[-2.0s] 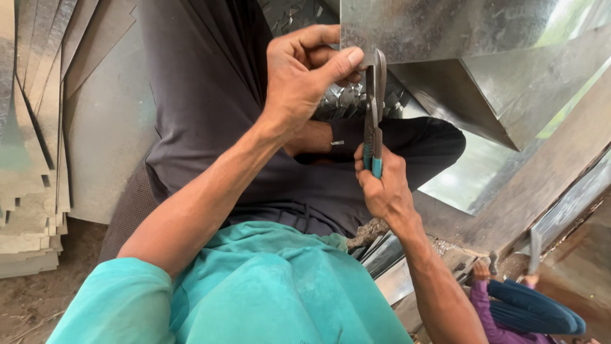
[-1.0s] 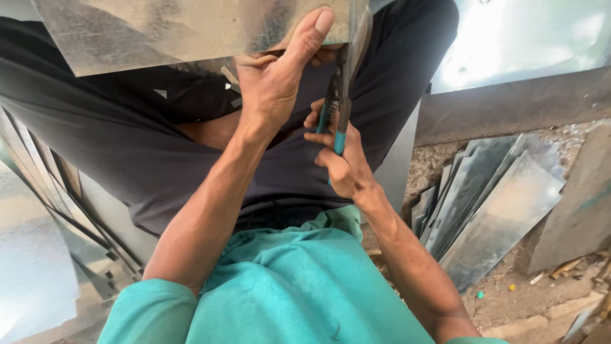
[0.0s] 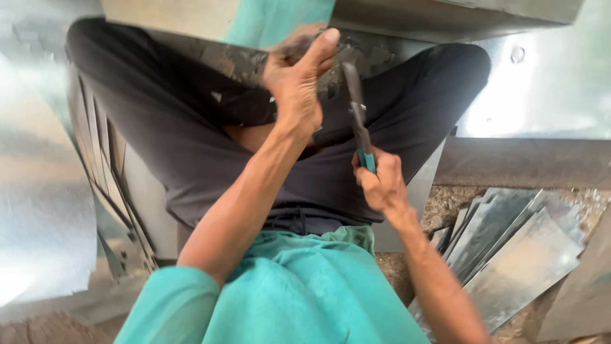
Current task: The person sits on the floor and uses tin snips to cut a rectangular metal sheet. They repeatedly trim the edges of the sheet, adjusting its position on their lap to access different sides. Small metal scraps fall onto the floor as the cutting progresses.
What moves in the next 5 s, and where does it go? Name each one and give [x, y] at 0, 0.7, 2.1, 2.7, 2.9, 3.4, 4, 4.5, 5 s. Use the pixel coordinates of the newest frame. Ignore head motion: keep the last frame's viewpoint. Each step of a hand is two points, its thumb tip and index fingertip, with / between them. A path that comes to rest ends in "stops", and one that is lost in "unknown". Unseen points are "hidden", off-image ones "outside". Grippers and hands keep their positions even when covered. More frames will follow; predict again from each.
tin snips with teal handles: [361, 129] [382, 138] [315, 99] [298, 78] [371, 88] [301, 129] [301, 116] [297, 109] [317, 101]
shiny galvanized metal sheet: [220, 17] [258, 21] outside outside outside outside [339, 4] outside outside
left hand: [332, 35]/[312, 31] [306, 44]/[316, 39] [195, 58]/[165, 5] [204, 67]/[173, 9] [275, 61]/[271, 10] [169, 38]/[166, 22] [235, 76]/[227, 56] [249, 66]/[232, 30] [242, 41]/[224, 27]
right hand: [361, 170]/[358, 166] [355, 175]/[350, 160] [341, 155]/[316, 122] [329, 117]/[333, 117] [393, 143]/[387, 132] [319, 182]/[304, 164] [329, 169]/[314, 153] [321, 157]/[306, 142] [336, 141]/[333, 141]

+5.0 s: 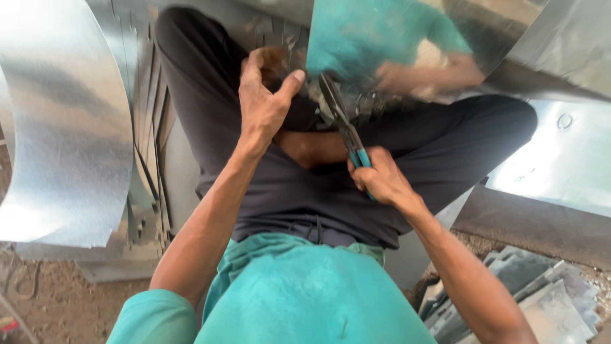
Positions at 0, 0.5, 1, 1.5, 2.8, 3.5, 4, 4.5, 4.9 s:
tin snips with teal handles: [348, 132] [353, 187] [382, 167] [329, 101] [397, 164] [363, 151] [359, 138] [370, 154] [409, 184]
shiny galvanized metal sheet: [411, 46] [480, 11] outside outside outside [390, 41] [400, 76] [378, 66] [361, 58]
left hand: [298, 68]/[284, 53] [414, 21]/[386, 65] outside outside outside [289, 55]/[299, 57] [308, 85]/[313, 86] unknown
right hand: [357, 172]/[354, 171] [364, 226]/[361, 225] [380, 210]/[374, 206] [348, 147]/[341, 136] [411, 205]/[410, 201] [364, 201]/[354, 183] [365, 180]/[355, 168] [382, 195]/[375, 186] [383, 223]/[375, 202]

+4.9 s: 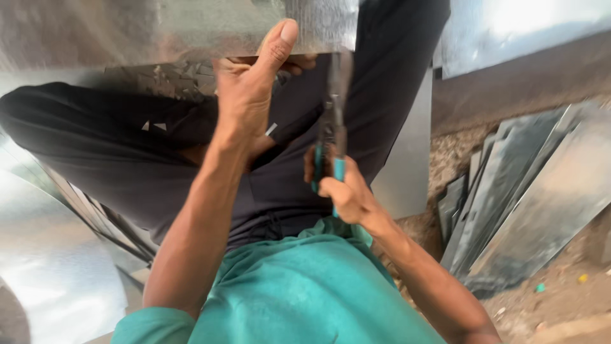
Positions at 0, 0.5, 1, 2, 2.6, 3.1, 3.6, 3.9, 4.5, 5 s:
tin snips with teal handles: [332, 129] [339, 105] [334, 131] [257, 92] [279, 93] [319, 122] [342, 113] [362, 104] [364, 80] [347, 108]
shiny galvanized metal sheet: [181, 29] [231, 17] [325, 10] outside outside outside outside outside outside outside
left hand: [286, 38]/[297, 37] [319, 24]/[324, 14] [275, 9]/[281, 15] [169, 75]/[100, 19] [217, 60]/[185, 28] [217, 41]/[208, 32] [236, 38]/[230, 32] outside/[266, 12] outside/[390, 5] outside
right hand: [324, 186]/[310, 166] [335, 161]/[324, 151] [339, 178]/[321, 163] [287, 135]/[273, 125] [307, 134]/[307, 134] [331, 174]/[321, 171] [346, 164]/[334, 160] [348, 155]/[333, 139] [341, 133]/[332, 96] [354, 142]/[359, 132]

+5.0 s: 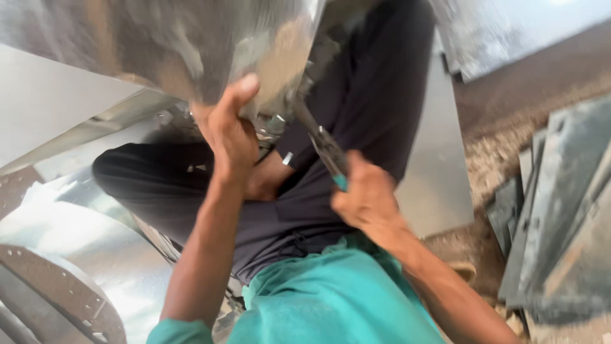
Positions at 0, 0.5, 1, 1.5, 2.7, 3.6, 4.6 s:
tin snips with teal handles: [327, 151] [336, 151] [315, 141] [311, 139] [301, 149] [247, 190] [280, 176]
shiny galvanized metal sheet: [181, 43] [237, 6] [64, 137] [71, 288] [130, 289] stops
dull gray metal sheet: [48, 100] [48, 100] [48, 100] [48, 100] [87, 34] [204, 106] [173, 152]
left hand: [268, 70]/[268, 57] [264, 112]/[260, 94] outside [105, 304]/[82, 301] [1, 106]/outside [157, 187]/[162, 175] [216, 145]/[230, 132]
right hand: [337, 181]/[341, 171] [351, 189]/[349, 181] [334, 177]/[334, 171] [332, 172]/[330, 168] [319, 186]/[322, 176] [263, 233]/[256, 215] [285, 228]/[269, 189]

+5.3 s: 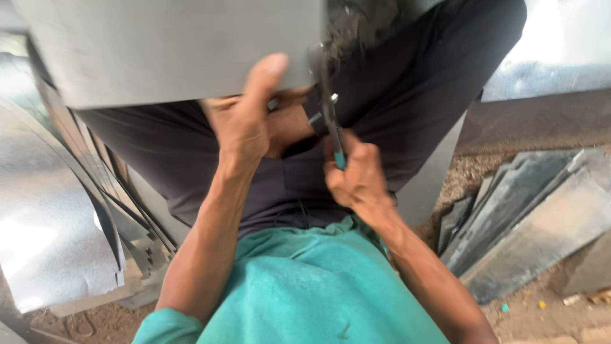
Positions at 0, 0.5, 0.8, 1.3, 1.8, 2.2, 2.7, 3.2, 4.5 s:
tin snips with teal handles: [332, 122] [366, 135] [370, 133] [370, 134] [258, 116] [249, 106] [386, 143] [336, 167] [387, 154]
dull gray metal sheet: [181, 50] [253, 60] [262, 59] [272, 68] [147, 34] [135, 23] [223, 24] [233, 34] outside
left hand: [283, 63]/[280, 58] [322, 75]/[324, 61] [364, 75]/[365, 63] [362, 62]/[368, 55] [148, 114]/[99, 78] [143, 114]/[94, 71] [246, 81]/[236, 74] [86, 74]/[77, 60] [358, 58]/[344, 19]
right hand: [333, 159]/[334, 145] [348, 195]/[333, 173] [353, 188]/[344, 178] [351, 192]/[340, 177] [295, 166]/[266, 141] [284, 142]/[272, 134] [397, 192]/[381, 168] [353, 216]/[336, 186] [385, 195]/[382, 193]

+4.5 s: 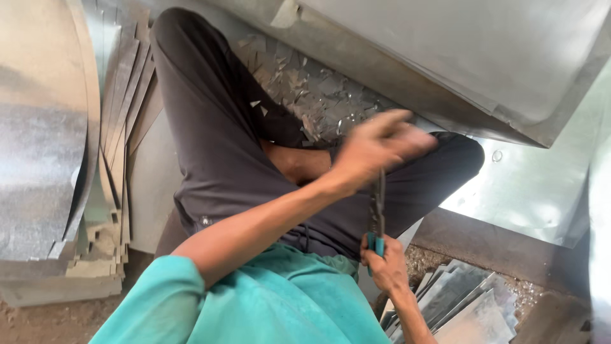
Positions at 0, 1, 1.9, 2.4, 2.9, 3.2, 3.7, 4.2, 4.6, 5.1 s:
tin snips with teal handles: [377, 218] [329, 124] [383, 211] [371, 168] [383, 180] [397, 204] [393, 193] [363, 170] [355, 148] [362, 176]
dull gray metal sheet: [468, 48] [368, 32] [393, 104] [387, 105] [404, 112] [341, 105] [344, 109] [351, 85] [362, 71] [353, 71]
left hand: [403, 137]/[393, 112] [255, 85]/[240, 81] [376, 113]/[380, 119] [322, 116]/[327, 111] [337, 71]/[328, 92] [406, 134]/[407, 137] [412, 138]/[416, 142] [323, 112]/[317, 78] [320, 112]/[313, 73] [306, 94]/[295, 86]
right hand: [367, 251]/[364, 249] [353, 152]/[339, 146] [383, 245]/[375, 237] [378, 211]/[369, 195] [392, 220]/[382, 210] [371, 240]/[364, 219] [376, 228]/[368, 225] [368, 217]/[353, 183] [363, 199]/[347, 167] [365, 211]/[363, 209]

